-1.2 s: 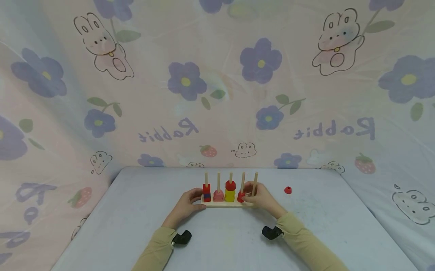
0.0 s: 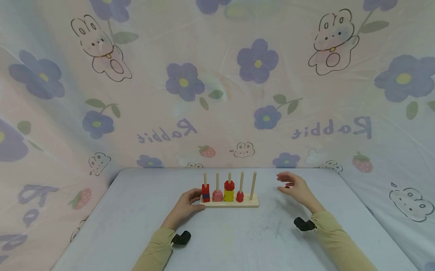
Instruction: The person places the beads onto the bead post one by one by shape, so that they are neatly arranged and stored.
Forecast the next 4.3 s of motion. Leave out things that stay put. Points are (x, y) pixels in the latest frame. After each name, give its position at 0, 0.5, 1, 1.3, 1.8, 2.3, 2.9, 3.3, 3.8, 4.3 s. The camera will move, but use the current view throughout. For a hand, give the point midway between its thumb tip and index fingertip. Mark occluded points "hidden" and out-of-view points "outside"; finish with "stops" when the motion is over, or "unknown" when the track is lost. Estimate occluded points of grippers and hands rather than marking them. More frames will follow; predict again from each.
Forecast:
red dome-shaped wooden bead: (287, 187) (287, 187) (287, 189) (286, 189) (285, 182) (271, 170) (249, 168) (243, 172) stops
right hand: (280, 182) (289, 187) (289, 189) (288, 189) (288, 183) (274, 170) (251, 170) (245, 174) stops

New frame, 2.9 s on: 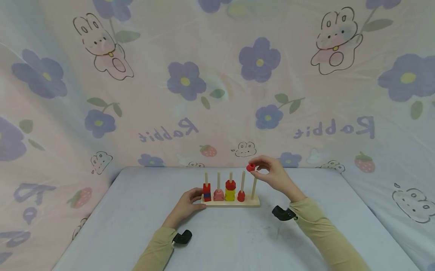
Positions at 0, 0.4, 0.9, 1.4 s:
red dome-shaped wooden bead: (251, 168) (244, 171) stops
right hand: (253, 169) (246, 173) stops

